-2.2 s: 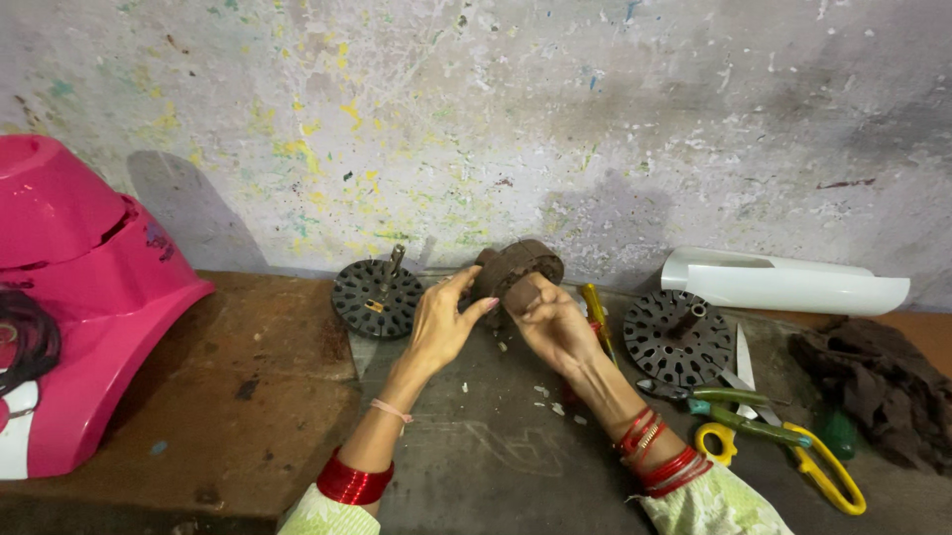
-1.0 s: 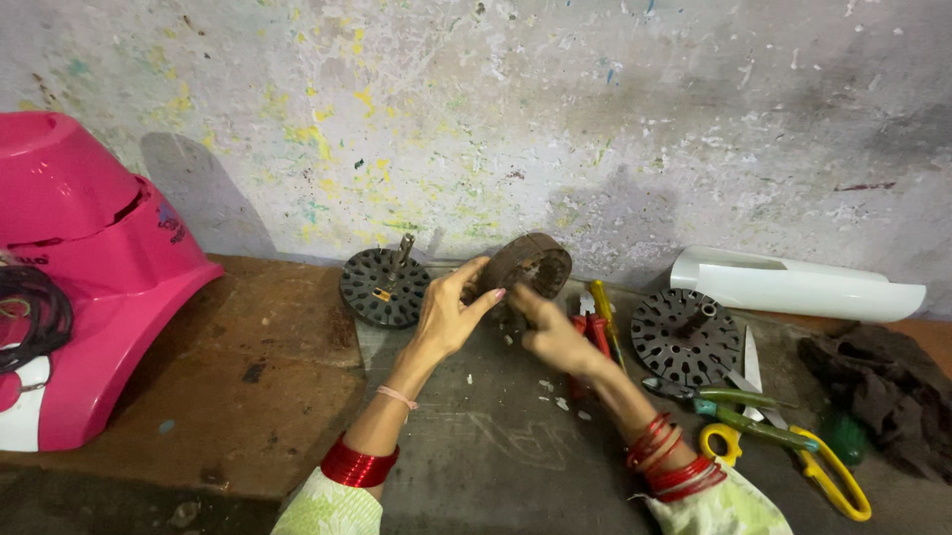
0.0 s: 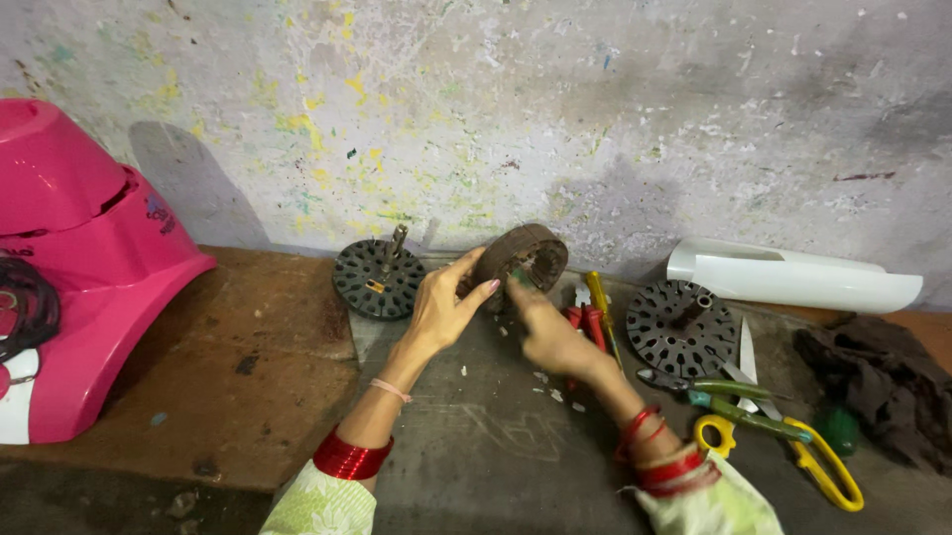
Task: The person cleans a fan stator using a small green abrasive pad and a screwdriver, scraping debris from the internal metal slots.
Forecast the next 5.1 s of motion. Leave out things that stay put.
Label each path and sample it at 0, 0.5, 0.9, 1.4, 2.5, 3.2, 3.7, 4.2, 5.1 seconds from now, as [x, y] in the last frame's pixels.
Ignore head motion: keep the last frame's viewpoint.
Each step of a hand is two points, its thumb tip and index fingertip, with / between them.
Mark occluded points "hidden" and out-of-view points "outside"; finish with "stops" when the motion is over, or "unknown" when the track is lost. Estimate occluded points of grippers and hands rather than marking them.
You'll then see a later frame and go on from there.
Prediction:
left hand: [493, 283]/[479, 248] [492, 281]/[479, 247] [492, 290]/[481, 254] [496, 296]/[477, 249] [495, 302]/[475, 250] stops
right hand: [532, 335]/[511, 277] [532, 335]/[512, 274] [525, 328]/[510, 276] [544, 306]/[525, 267] [522, 335]/[519, 271] [529, 335]/[507, 276] [522, 336]/[507, 276] [527, 336]/[513, 270] [521, 330]/[515, 278]

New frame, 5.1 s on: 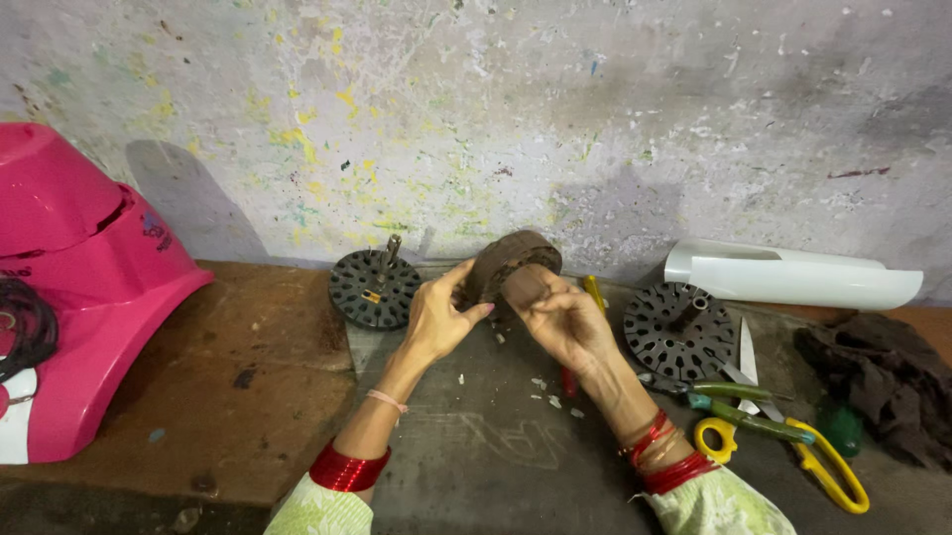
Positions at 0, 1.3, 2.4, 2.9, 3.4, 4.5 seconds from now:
small green and brown abrasive pad: [522, 287] [522, 295] [529, 284] [502, 295] [488, 302] [499, 293]
left hand: [490, 308]/[478, 256] [498, 311]/[478, 262] [489, 289]/[475, 251] [482, 276]/[471, 240] stops
right hand: [519, 332]/[512, 281] [523, 332]/[511, 277] [553, 309]/[526, 263] [516, 338]/[506, 268] [499, 326]/[498, 287] [512, 336]/[495, 270]

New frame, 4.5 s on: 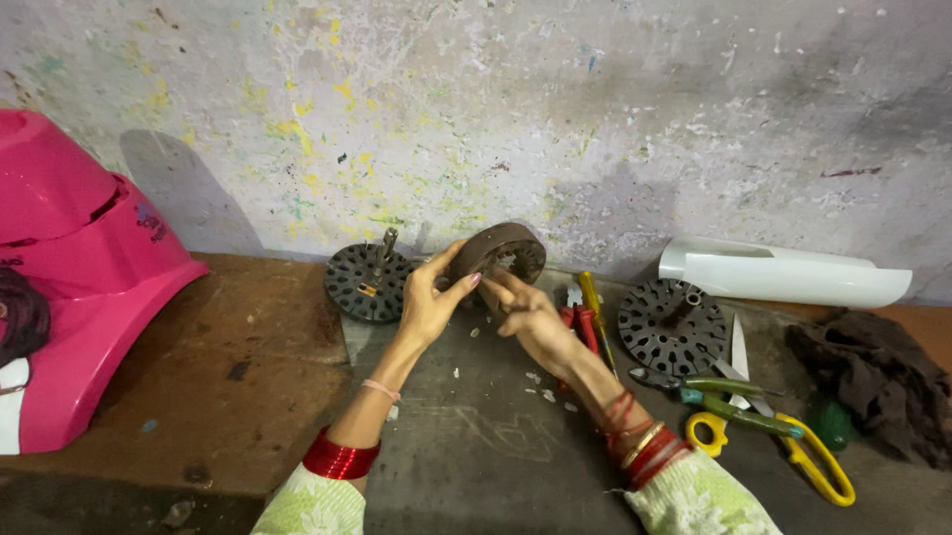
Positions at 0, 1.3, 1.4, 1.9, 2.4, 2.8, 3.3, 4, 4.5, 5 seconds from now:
small green and brown abrasive pad: [494, 290] [500, 273] [499, 271] [493, 293] [497, 287] [498, 280] [497, 285] [504, 273] stops
left hand: [476, 277]/[468, 241] [477, 278]/[467, 240] [479, 277]/[468, 237] [476, 277]/[467, 239] [479, 289]/[469, 236] [477, 287]/[467, 235] [478, 291]/[468, 239] [480, 288]/[468, 237] [477, 303]/[458, 249] [478, 307]/[470, 266]
right hand: [506, 333]/[491, 268] [492, 330]/[496, 279] [494, 332]/[498, 282] [490, 333]/[481, 277] [492, 312]/[490, 274] [513, 325]/[487, 279] [518, 340]/[495, 289] [508, 316]/[486, 270] [506, 317]/[486, 272] [502, 310]/[484, 271]

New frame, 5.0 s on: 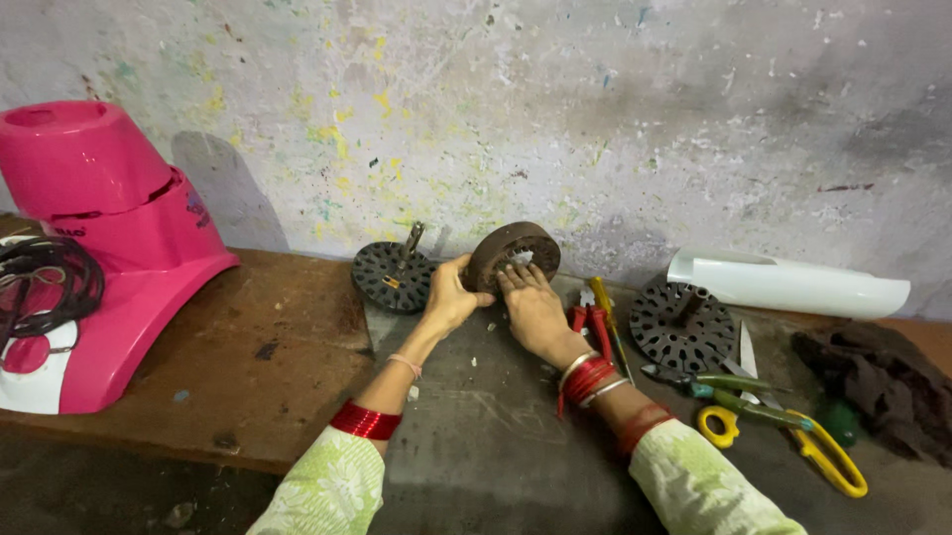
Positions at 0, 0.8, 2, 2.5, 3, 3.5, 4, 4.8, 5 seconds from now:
small green and brown abrasive pad: [516, 269] [507, 275] [526, 276] [536, 272] [536, 266] [517, 285] [515, 281] [520, 281] [521, 270]
left hand: [495, 301]/[488, 262] [497, 303]/[491, 270] [511, 289]/[490, 239] [505, 289]/[496, 247] [497, 292]/[488, 251] stops
right hand: [517, 305]/[501, 267] [531, 324]/[511, 277] [523, 296]/[513, 256] [538, 292]/[529, 250] [539, 280]/[532, 246] [529, 315]/[508, 271] [534, 322]/[513, 287] [536, 313]/[518, 288] [530, 302]/[515, 270]

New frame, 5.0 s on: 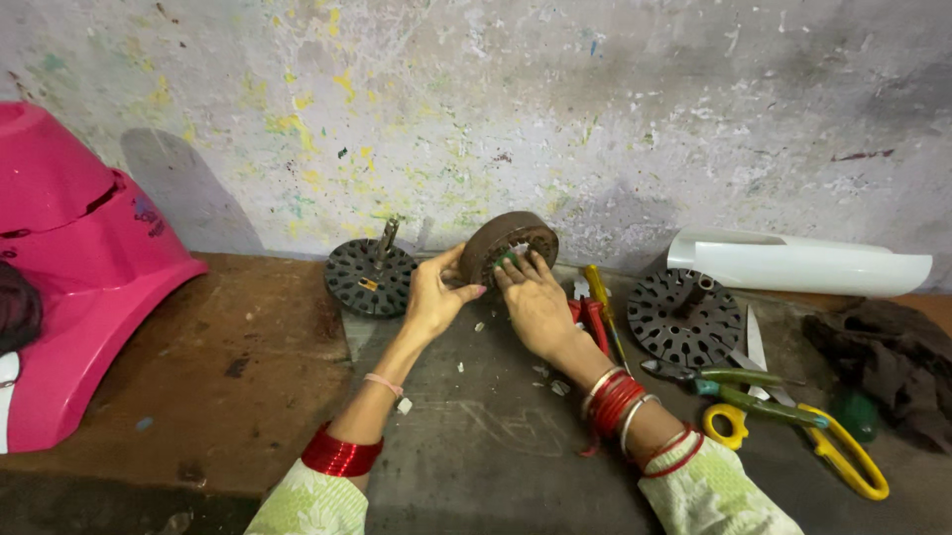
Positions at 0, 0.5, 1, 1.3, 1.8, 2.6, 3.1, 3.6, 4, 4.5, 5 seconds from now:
small green and brown abrasive pad: [507, 263] [505, 264] [503, 277] [504, 264] [501, 268] [503, 270] [505, 271] [508, 267] [507, 282] [503, 265] [504, 264]
right hand: [518, 298]/[500, 263] [523, 301]/[498, 267] [531, 316]/[502, 285] [520, 304]/[496, 265] [525, 311]/[501, 275] [525, 330]/[499, 273] [525, 322]/[503, 274] [534, 319]/[510, 272] [524, 325]/[491, 276] [523, 316]/[500, 271] [517, 299]/[501, 267]

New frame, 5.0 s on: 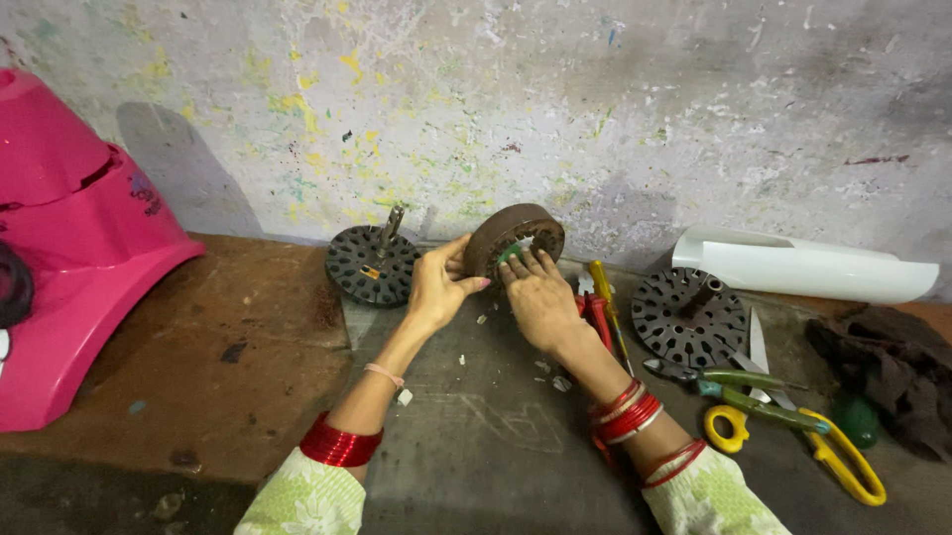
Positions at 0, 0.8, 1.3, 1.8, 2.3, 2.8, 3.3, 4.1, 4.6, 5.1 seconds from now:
small green and brown abrasive pad: [510, 254] [510, 268] [514, 268] [509, 266] [508, 266] [505, 271] [508, 281] [507, 283] [508, 280] [509, 274]
right hand: [523, 291]/[507, 257] [531, 298]/[508, 273] [539, 279]/[529, 260] [536, 305]/[514, 274] [531, 307]/[509, 276] [530, 311]/[503, 270] [518, 315]/[502, 276] [497, 303]/[496, 262] [510, 302]/[502, 268] [511, 287]/[507, 267]

